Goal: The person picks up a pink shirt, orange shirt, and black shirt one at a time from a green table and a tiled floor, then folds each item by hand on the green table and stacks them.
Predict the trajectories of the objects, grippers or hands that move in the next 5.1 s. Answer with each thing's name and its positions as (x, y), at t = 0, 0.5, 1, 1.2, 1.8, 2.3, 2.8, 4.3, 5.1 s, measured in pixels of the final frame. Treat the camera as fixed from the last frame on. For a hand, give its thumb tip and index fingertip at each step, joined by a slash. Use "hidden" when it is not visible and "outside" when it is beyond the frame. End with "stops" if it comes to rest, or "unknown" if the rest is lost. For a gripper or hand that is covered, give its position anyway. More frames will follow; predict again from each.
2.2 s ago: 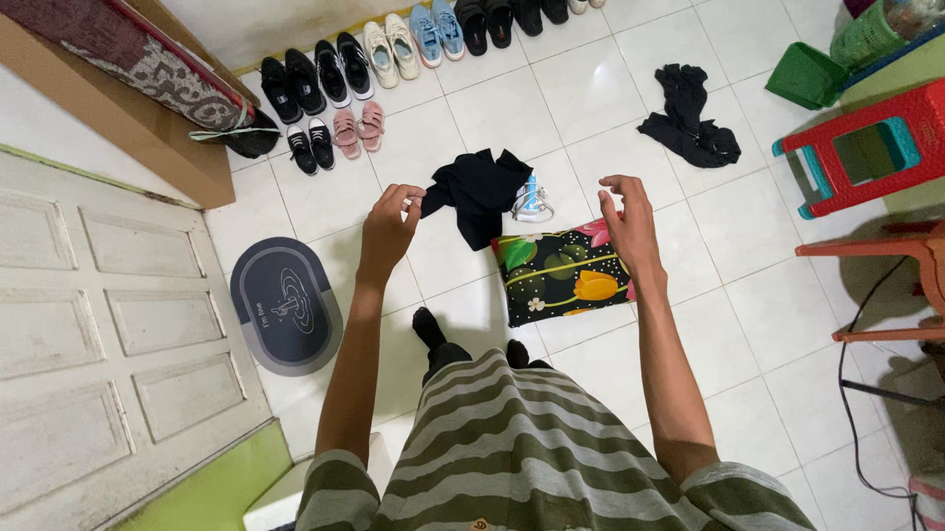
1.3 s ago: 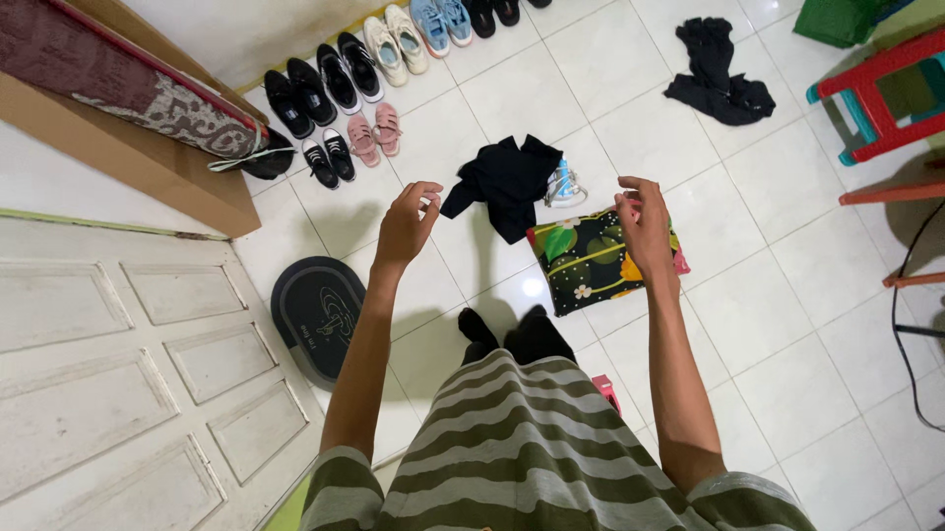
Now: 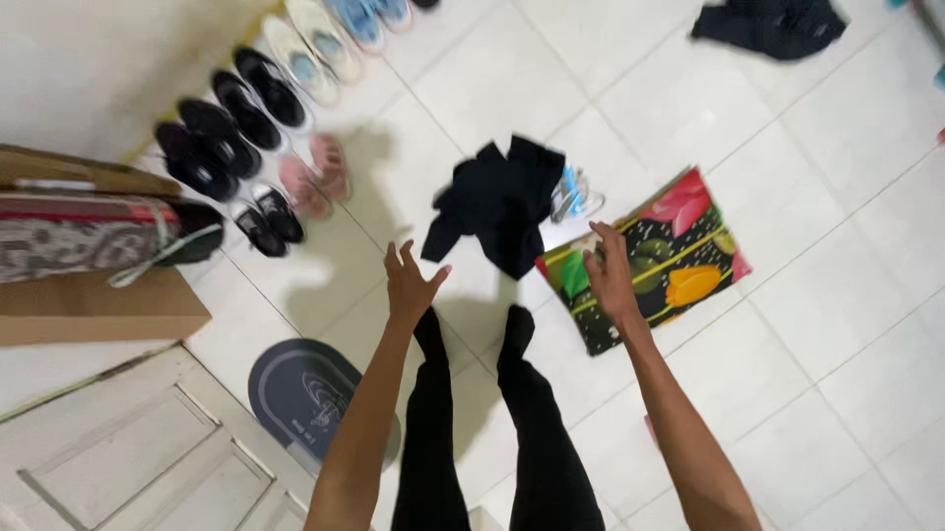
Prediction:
black shirt: (498, 201) (498, 201) (494, 122) (499, 110) (568, 175) (641, 323) outside outside outside
left hand: (454, 264)/(411, 236) (485, 180)/(446, 161) (474, 151)/(464, 146) (480, 144)/(471, 139) (587, 168)/(576, 145) (608, 236)/(574, 203) outside/(766, 477) outside outside
right hand: (590, 254)/(596, 224) (557, 201)/(561, 177) (548, 198)/(549, 174) (554, 204)/(560, 177) (524, 274)/(602, 231) (701, 373)/(717, 336) outside/(785, 519) outside outside

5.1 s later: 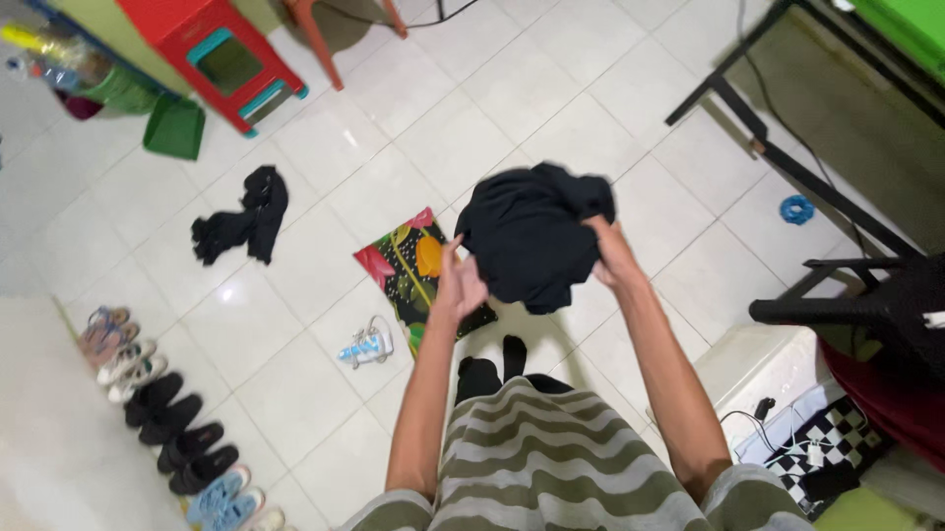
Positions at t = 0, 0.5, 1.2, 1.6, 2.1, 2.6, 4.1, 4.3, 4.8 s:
black shirt: (534, 233) (600, 232) (684, 267) (722, 292) (790, 311) (852, 306) outside outside outside
left hand: (471, 237)/(510, 253) (573, 224)/(548, 201) (654, 245)/(653, 203) (712, 269)/(721, 228) (801, 282)/(798, 244) (849, 272)/(829, 235) (933, 239)/outside (944, 228)/outside outside
right hand: (588, 216)/(580, 209) (645, 251)/(666, 223) (719, 296)/(758, 281) (748, 320)/(760, 323) (820, 350)/(788, 336) (912, 347)/(887, 336) outside outside outside

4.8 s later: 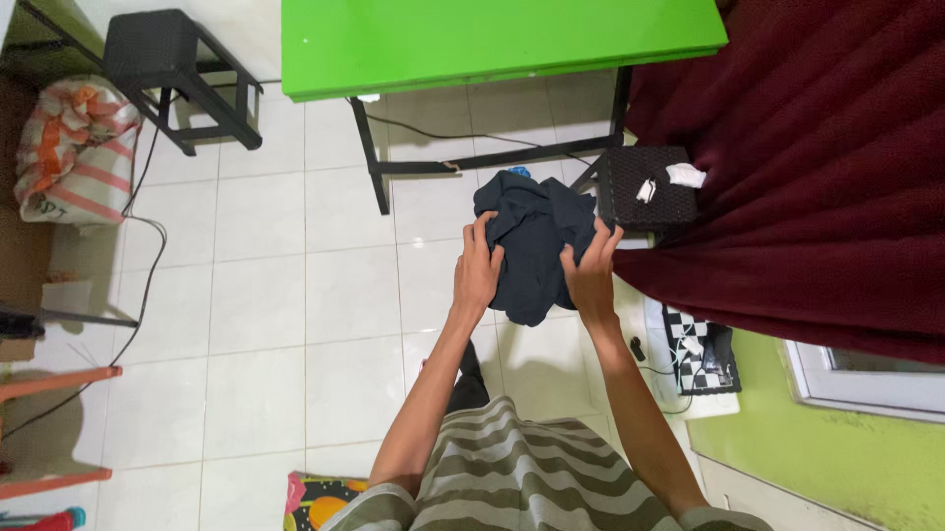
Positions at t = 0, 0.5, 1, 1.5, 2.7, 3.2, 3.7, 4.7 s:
black shirt: (533, 240) (528, 155) (516, 109) (530, 58) outside outside outside outside
left hand: (499, 245)/(492, 213) (484, 163)/(480, 131) (471, 115)/(465, 92) (482, 65)/(475, 47) outside outside outside outside
right hand: (567, 247)/(596, 216) (579, 159)/(597, 138) (573, 112)/(589, 92) (586, 63)/(598, 51) outside outside outside outside

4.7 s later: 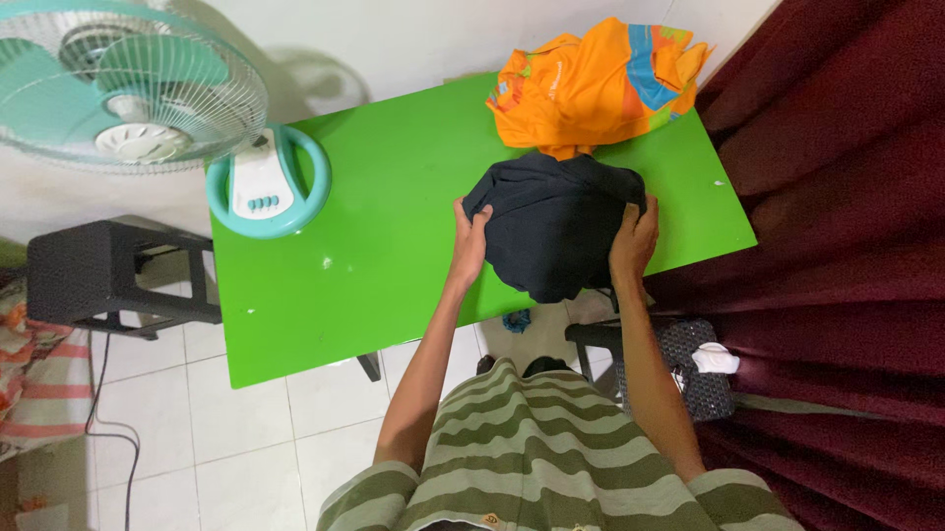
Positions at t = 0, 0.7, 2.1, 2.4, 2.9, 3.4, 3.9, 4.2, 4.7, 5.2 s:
black shirt: (555, 221) (600, 160) (632, 69) (627, 93) (621, 109) (619, 109) (602, 115) stops
left hand: (485, 207)/(479, 196) (531, 134)/(517, 121) (591, 104)/(557, 78) (570, 131)/(542, 106) (567, 138)/(546, 113) (552, 144)/(532, 117) (479, 177)/(465, 154) (418, 226)/(411, 212) (335, 368)/(329, 357) outside
right hand: (633, 203)/(643, 187) (687, 126)/(688, 113) (689, 59)/(724, 18) (653, 92)/(667, 64) (647, 108)/(664, 83) (649, 101)/(662, 77) (575, 101)/(571, 75) (521, 123)/(521, 119) (412, 208)/(408, 201) (330, 346)/(328, 342)

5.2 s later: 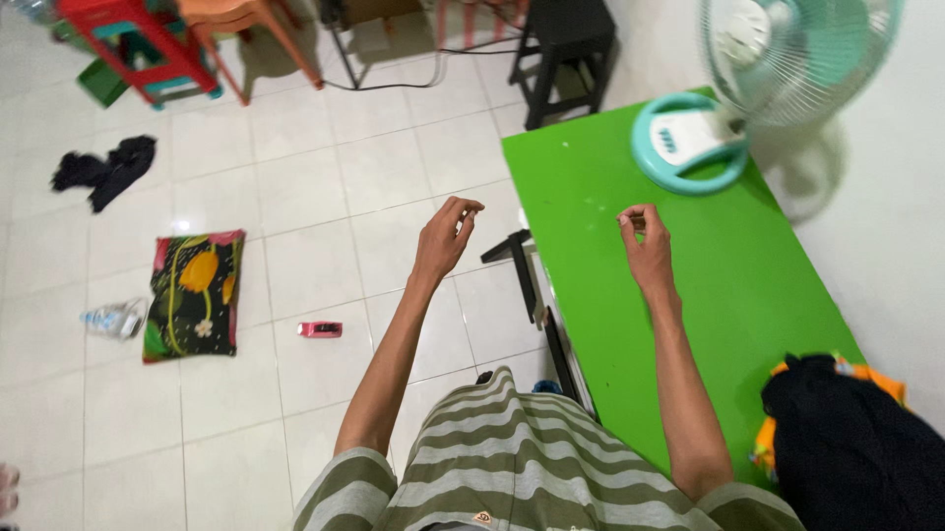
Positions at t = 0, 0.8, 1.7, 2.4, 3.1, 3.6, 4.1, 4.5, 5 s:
left hand: (472, 214)/(479, 210) (358, 245)/(366, 241) (318, 235)/(323, 232) (277, 190)/(282, 190) (215, 172)/(221, 171) (168, 142)/(173, 143) (100, 139)/(107, 142) (70, 126)/(77, 129) (33, 107)/(40, 110)
right hand: (624, 219)/(626, 217) (498, 211)/(501, 210) (431, 155)/(432, 156) (396, 111)/(398, 115) (316, 77)/(319, 84) (272, 57)/(276, 65) (207, 41)/(213, 49) (174, 35)/(178, 43) (130, 11)/(135, 19)

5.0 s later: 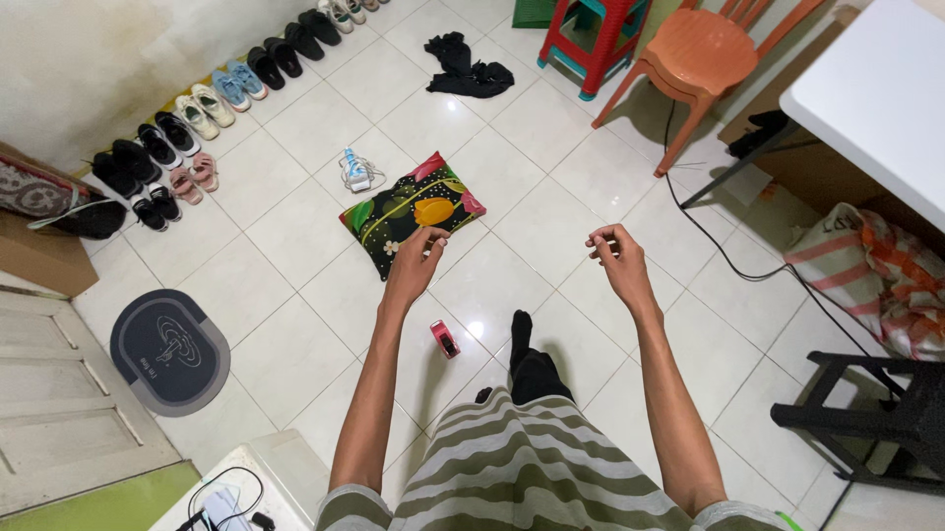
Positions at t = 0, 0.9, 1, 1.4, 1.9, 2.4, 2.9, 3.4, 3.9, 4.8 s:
left hand: (442, 239)/(444, 236) (482, 78)/(483, 80) (486, 65)/(486, 66) (504, 4)/(503, 6) outside outside outside outside outside outside
right hand: (598, 237)/(593, 239) (625, 69)/(621, 74) (626, 56)/(622, 62) (633, 7)/(629, 15) outside outside outside outside outside outside

